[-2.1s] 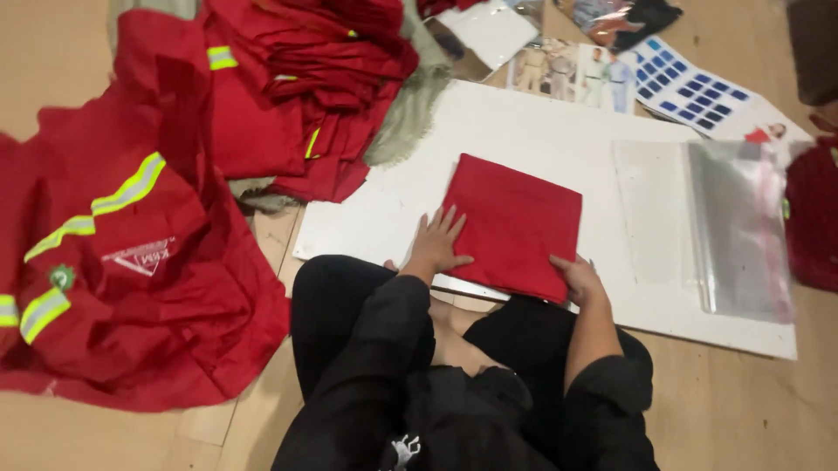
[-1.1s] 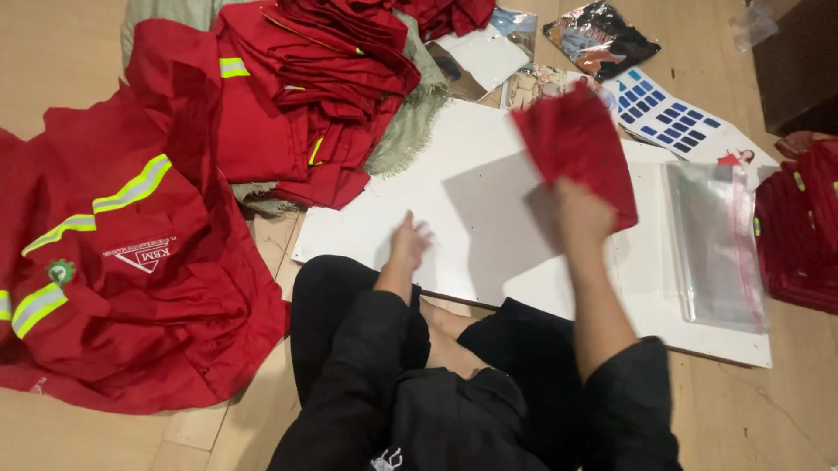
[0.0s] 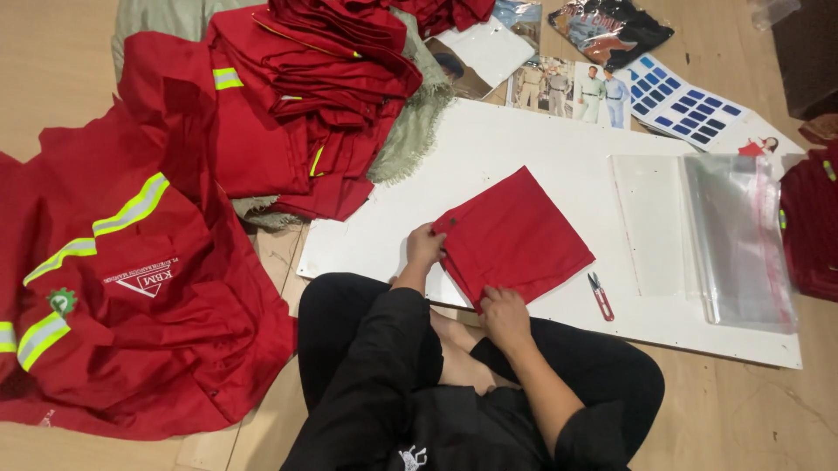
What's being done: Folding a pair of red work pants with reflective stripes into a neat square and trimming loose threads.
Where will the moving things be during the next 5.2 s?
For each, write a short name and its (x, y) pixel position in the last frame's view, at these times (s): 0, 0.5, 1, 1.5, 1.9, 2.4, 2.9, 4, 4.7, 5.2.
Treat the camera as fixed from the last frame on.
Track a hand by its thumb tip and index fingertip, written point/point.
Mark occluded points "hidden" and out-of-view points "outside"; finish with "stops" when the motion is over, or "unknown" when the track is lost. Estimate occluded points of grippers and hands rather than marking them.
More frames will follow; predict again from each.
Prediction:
folded red work pants: (512, 238) (511, 240) (512, 238) (513, 235) (513, 235) (496, 230) (496, 227) (484, 212) stops
red-handled thread snips: (601, 297) (601, 297) (601, 297) (601, 297) (601, 297) (601, 297) (601, 297) (591, 281) (527, 266) (524, 267)
left hand: (443, 235)/(437, 228) (450, 229)/(438, 243) (450, 220)/(428, 218) (445, 252)/(432, 238) (444, 236)/(422, 213) (482, 290)/(475, 241) (479, 301)/(475, 243) (490, 255)/(494, 251) (494, 261)/(489, 264) (482, 247)/(482, 250)
right hand: (484, 312)/(487, 305) (485, 319)/(484, 312) (486, 319)/(482, 315) (524, 306)/(524, 307) (499, 322)/(494, 308) (527, 284)/(521, 278) (533, 278)/(531, 272) (590, 290)/(593, 282) (530, 275)/(528, 265) (522, 273)/(523, 264)

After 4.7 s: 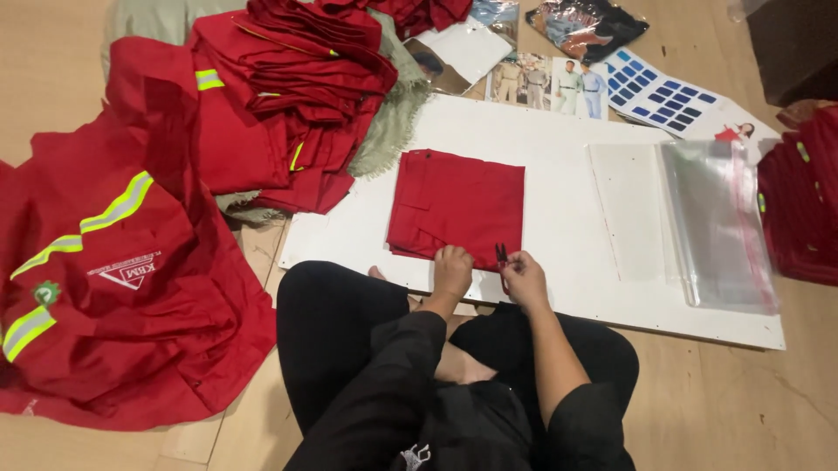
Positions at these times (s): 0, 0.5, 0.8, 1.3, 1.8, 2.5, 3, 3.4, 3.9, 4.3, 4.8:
red-handled thread snips: (503, 262) (500, 263) (497, 266) (488, 268) (475, 263) (487, 256) (478, 262) (473, 261) (531, 256) stops
left hand: (474, 259)/(469, 262) (461, 245)/(462, 249) (448, 249)/(452, 263) (459, 264)/(461, 266) (458, 268)/(460, 267) (461, 267)/(460, 270) (464, 268)/(464, 268) stops
right hand: (507, 271)/(505, 262) (499, 269)/(501, 261) (496, 273)/(498, 264) (486, 275)/(486, 268) (466, 270)/(467, 261) (477, 265)/(478, 262) (469, 265)/(471, 260) (469, 262)/(472, 260) (520, 263)/(539, 249) (468, 262)/(471, 264) (466, 271)/(469, 265)

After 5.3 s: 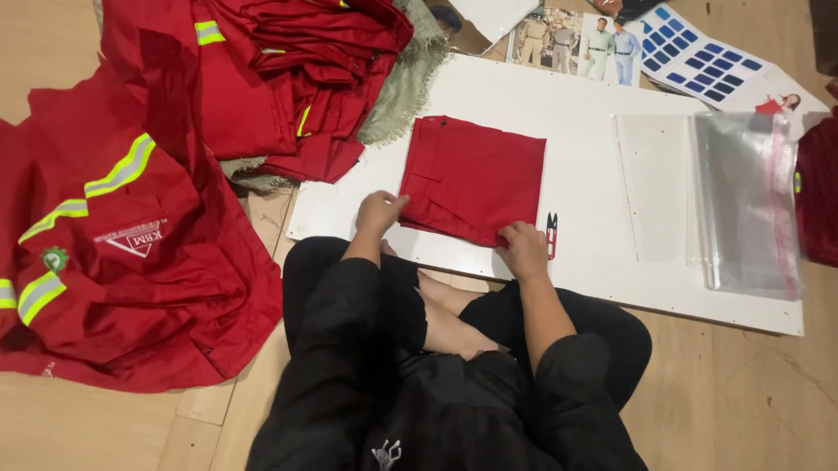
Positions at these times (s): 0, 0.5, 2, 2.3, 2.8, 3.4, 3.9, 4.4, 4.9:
folded red work pants: (473, 181) (474, 180) (475, 196) (480, 201) stops
left hand: (403, 199)/(394, 204) (404, 209)/(395, 207) (419, 192)/(412, 195) (427, 154)/(422, 155) (423, 160)/(416, 166) (441, 155)/(444, 142) (452, 182)/(441, 149) (460, 198)/(445, 158) (439, 225)/(449, 165)
right hand: (498, 249)/(500, 234) (506, 247)/(507, 242) (470, 242)/(476, 233) (469, 248)/(477, 238) (416, 193)/(427, 158) (490, 161)/(515, 144) (493, 159)/(517, 145) (492, 158)/(520, 143) (511, 156)/(541, 145)

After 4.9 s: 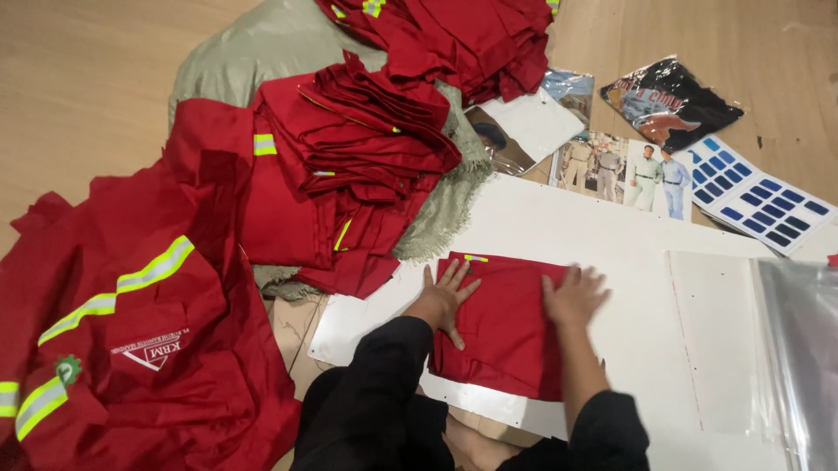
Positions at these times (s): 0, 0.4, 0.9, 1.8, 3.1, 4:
folded red work pants: (501, 324) (501, 324) (501, 324) (501, 324) (523, 334) (727, 453)
left hand: (464, 352)/(479, 283) (459, 348)/(475, 281) (461, 347)/(473, 281) (470, 352)/(473, 283) (458, 313)/(450, 319) (645, 425)/(654, 397)
right hand: (544, 277)/(576, 266) (496, 325)/(525, 306) (465, 308)/(479, 276) (580, 413)/(609, 361) (588, 382)/(589, 386) outside

